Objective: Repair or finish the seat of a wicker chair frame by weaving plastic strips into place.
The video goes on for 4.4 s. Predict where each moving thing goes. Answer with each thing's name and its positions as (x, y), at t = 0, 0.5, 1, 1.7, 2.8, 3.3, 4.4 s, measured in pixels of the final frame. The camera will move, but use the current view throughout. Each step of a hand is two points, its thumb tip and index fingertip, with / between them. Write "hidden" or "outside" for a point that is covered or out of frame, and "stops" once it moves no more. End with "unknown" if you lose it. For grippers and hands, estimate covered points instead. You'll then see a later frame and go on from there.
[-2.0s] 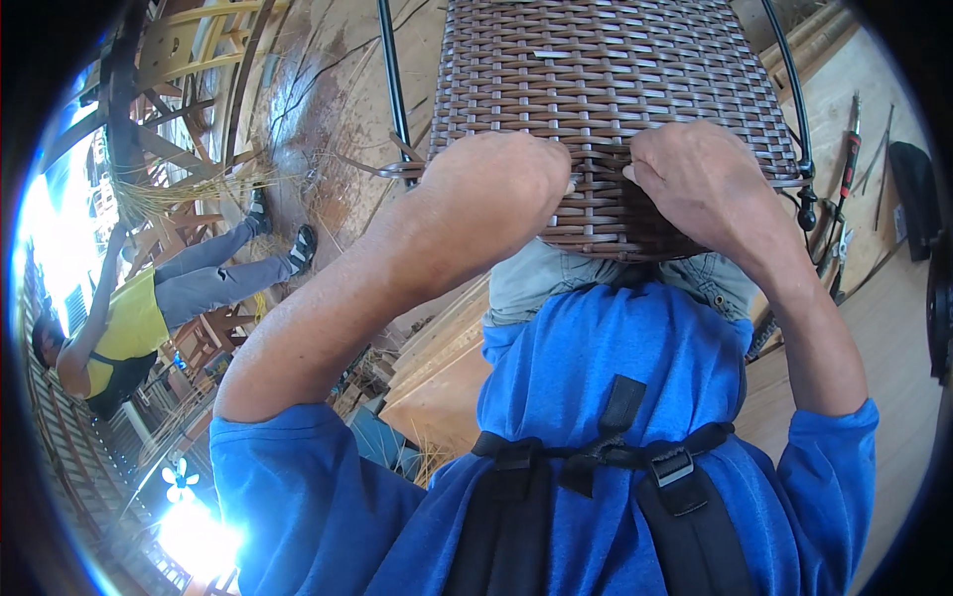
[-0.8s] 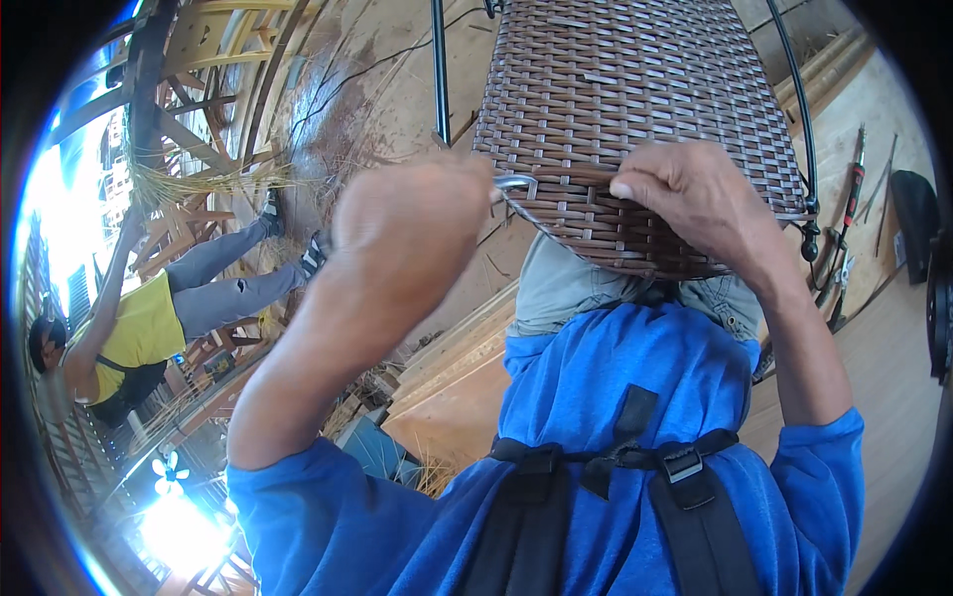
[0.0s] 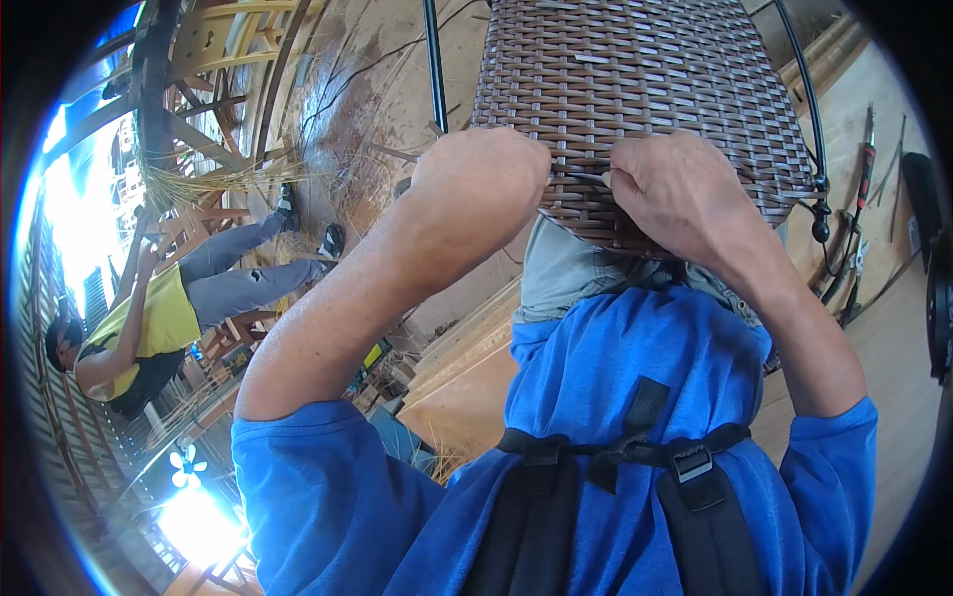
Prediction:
curved metal weaving tool: (557, 170) (551, 171) hidden hidden (572, 182) (569, 183) (592, 193)
brown plastic weaving strip: (584, 176) (575, 172) (596, 186) (608, 190) (604, 183) (615, 181) (631, 185)
left hand: (534, 177)/(517, 173) (547, 179)/(520, 175) (554, 194)/(536, 185) (556, 195)/(548, 190) (551, 185)/(538, 179) (562, 185)/(535, 181) (580, 192)/(558, 196)
right hand: (626, 175)/(639, 181) (617, 170)/(631, 175) (644, 185)/(650, 182) (652, 181)/(659, 180) (647, 185)/(663, 180) (655, 186)/(677, 184) (676, 178)/(697, 179)

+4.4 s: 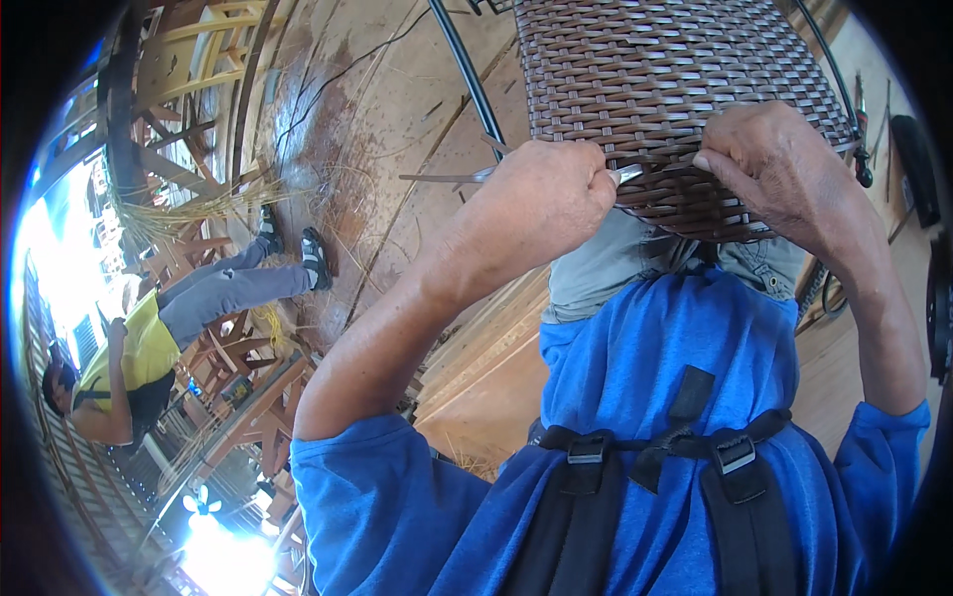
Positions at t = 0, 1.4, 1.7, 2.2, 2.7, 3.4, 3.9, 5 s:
metal chair frame with brown woven panel: (670, 74) (698, 75) (686, 79) (681, 64) (682, 74) (688, 68) (679, 61) (660, 62)
curved metal weaving tool: (619, 176) (624, 159) (496, 168) (556, 170) (556, 174) (565, 175) stops
brown plastic weaving strip: (663, 164) (643, 155) (561, 167) (614, 144) (618, 140) (618, 144) (599, 160) (609, 159)
left hand: (610, 176)/(581, 182) (628, 172)/(592, 164) (505, 166)/(444, 185) (538, 178)/(505, 180) (539, 184)/(507, 186) (555, 182)/(517, 183) (561, 184)/(521, 172) (563, 187)/(534, 168)
right hand: (709, 155)/(727, 155) (676, 160)/(681, 156) (698, 59)/(682, 62) (649, 137)/(656, 137) (657, 147)/(659, 143) (653, 151)/(657, 153) (637, 163)/(647, 159) (648, 154)/(658, 160)

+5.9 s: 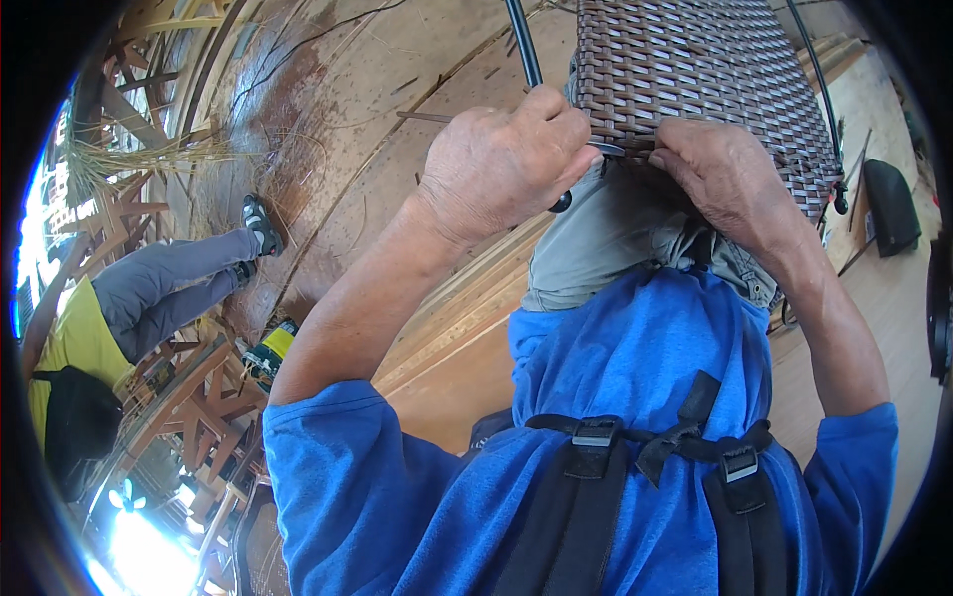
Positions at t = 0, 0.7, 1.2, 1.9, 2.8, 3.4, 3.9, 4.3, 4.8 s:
metal chair frame with brown woven panel: (692, 72) (692, 69) (691, 65) (687, 38) outside (682, 20) (613, 13) (643, 16) (655, 33)
curved metal weaving tool: (599, 148) (544, 143) (542, 150) (559, 154) (436, 191) (499, 133) (406, 193) (397, 186) (289, 120)
brown plastic weaving strip: (633, 146) (506, 119) (495, 118) (613, 144) (526, 100) (370, 78) stops
black-handled cutting pliers: (835, 264) (835, 264) (835, 264) (835, 264) (835, 264) (835, 264) (835, 264) (835, 264) (800, 255)
left hand: (585, 160)/(563, 141) (570, 170)/(527, 172) (564, 177)/(522, 162) (560, 166)/(527, 175) (441, 106)/(477, 160) (542, 126)/(543, 156) (409, 139)/(388, 117) (385, 127)/(389, 122) (382, 84)/(373, 139)
right hand: (661, 152)/(675, 153) (630, 152)/(649, 146) (636, 150)/(649, 131) (738, 163)/(755, 145) (600, 97)/(572, 77) (860, 137)/(866, 133) (825, 136)/(818, 154) (865, 182)/(862, 174) (785, 260)/(811, 264)

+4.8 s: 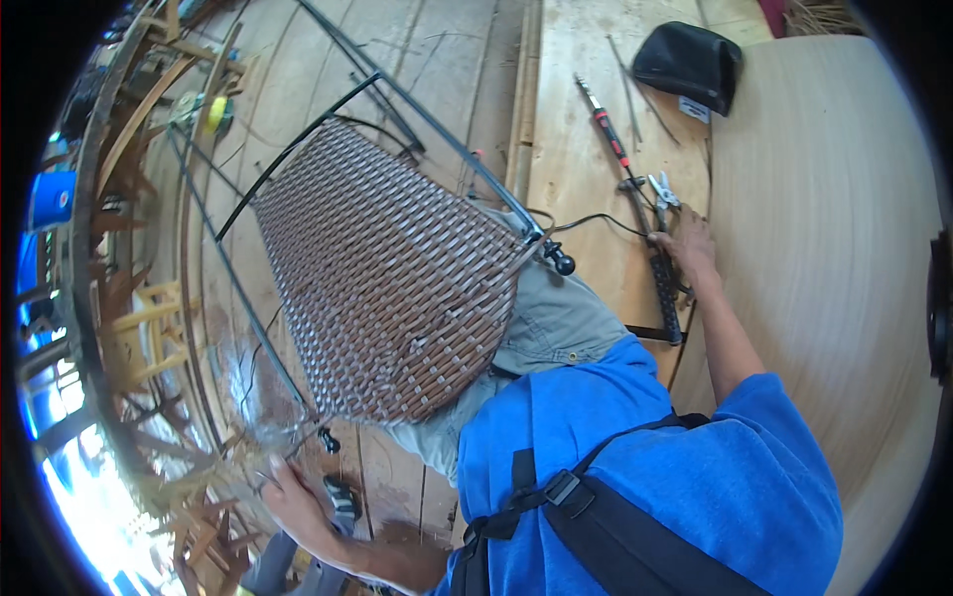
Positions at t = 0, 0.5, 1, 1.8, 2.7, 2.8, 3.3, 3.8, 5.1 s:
metal chair frame with brown woven panel: (380, 261) (379, 230) (359, 254) (378, 248) (310, 313) (309, 311) (347, 247) (366, 257) (398, 313)
curved metal weaving tool: (271, 480) (605, 198) (542, 232) (348, 458) (114, 554) (102, 529) (152, 296) (187, 269) hidden
brown plastic weaving strip: (290, 443) (290, 443) (290, 443) (290, 443) (290, 443) (290, 443) (290, 443) (290, 443) (229, 175)
black-handled cutting pliers: (669, 216) (717, 234) (598, 235) (660, 235) stops
left hand: (288, 449)/(308, 462) (577, 230)/(575, 224) (558, 247)/(549, 261) (320, 434)/(338, 429) (138, 507)/(135, 495) (142, 479)/(134, 465) (190, 309)/(166, 352) (251, 252)/(218, 324) (304, 310)/(265, 307)
right hand: (659, 236)/(685, 208) (702, 215)/(701, 195) (601, 274)/(595, 232) (458, 138)/(464, 158) (429, 268)/(426, 284) (425, 276)/(424, 292) (446, 282)/(433, 266) (460, 305)/(429, 277) (279, 342)/(240, 311)

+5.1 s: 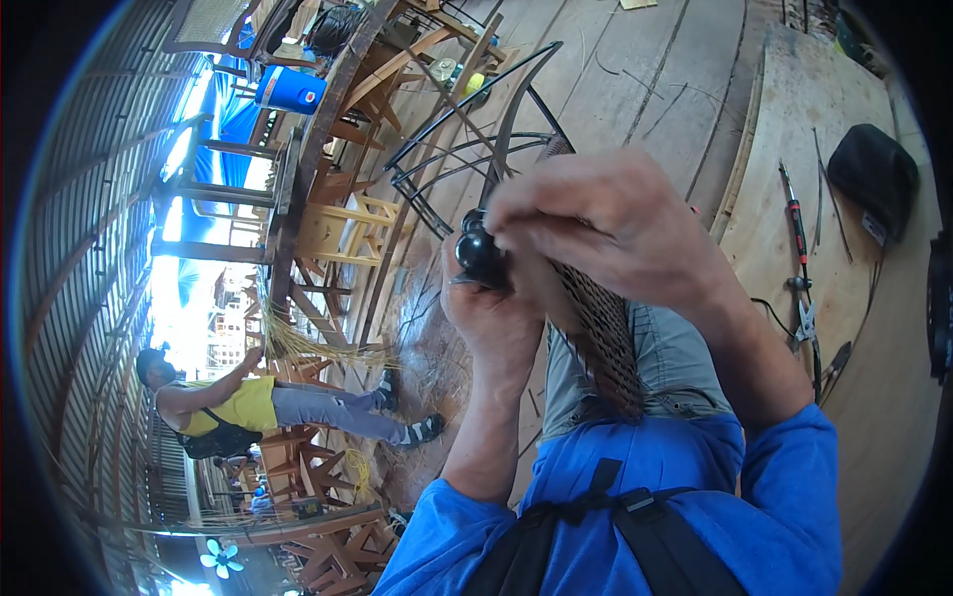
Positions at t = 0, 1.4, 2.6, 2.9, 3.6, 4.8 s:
metal chair frame with brown woven panel: (573, 276) (552, 249) (564, 307) (568, 272) (579, 243) (562, 266)
curved metal weaving tool: hidden (462, 238) (430, 286) (461, 245) (468, 284) (449, 269)
brown plastic weaving strip: (499, 149) (515, 114) (515, 114) (557, 145) (659, 241) (538, 152)
left hand: (520, 242)/(498, 228) (489, 214)/(509, 218) (465, 261)/(475, 264) (517, 219)/(492, 213) (485, 242)/(463, 222) (502, 250)/(493, 240)
right hand: (514, 224)/(503, 205) (612, 265)/(596, 255) (602, 232)/(586, 225) (582, 218)/(556, 202) (597, 262)/(588, 249) (525, 195)/(513, 193)

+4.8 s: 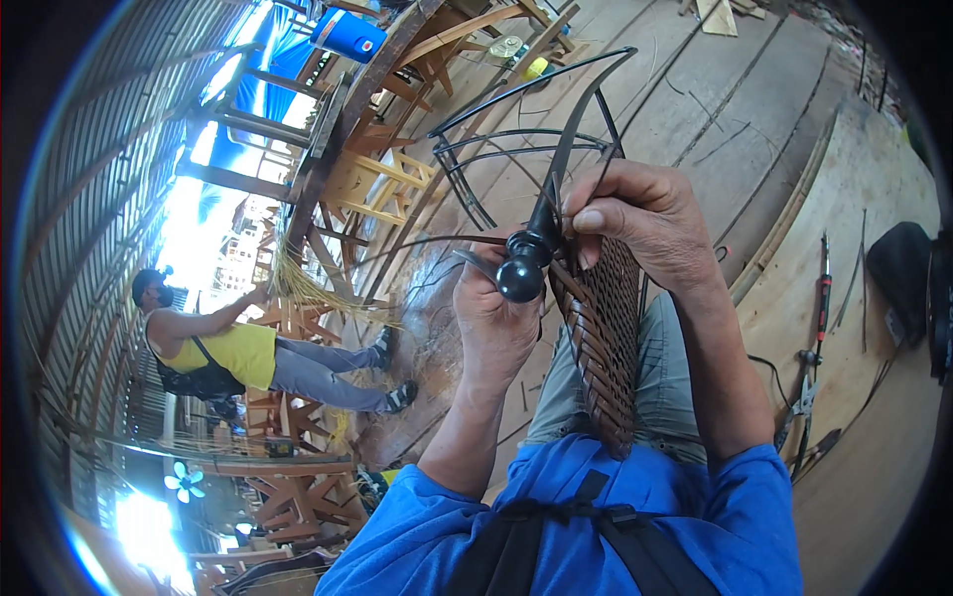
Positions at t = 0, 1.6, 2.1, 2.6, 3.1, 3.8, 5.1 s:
metal chair frame with brown woven panel: (596, 291) (585, 315) (609, 293) (610, 303) (607, 316) stops
curved metal weaving tool: (479, 265) (468, 280) (551, 310) (543, 283) (542, 242) stops
brown plastic weaving strip: (603, 171) (627, 123) (676, 96) (627, 295) (590, 292) (599, 289) (585, 292)
left hand: (539, 259)/(531, 244) (528, 271)/(521, 255) (549, 333)/(569, 322) (575, 293)/(581, 277) (582, 273)/(590, 212) (579, 283)/(596, 214) (582, 288)/(598, 214)
right hand: (579, 213)/(567, 207) (620, 279)/(610, 246) (636, 261)/(645, 207) (652, 397)/(648, 347) (612, 316)/(620, 311) (628, 290)/(633, 328) (598, 302)/(625, 327)

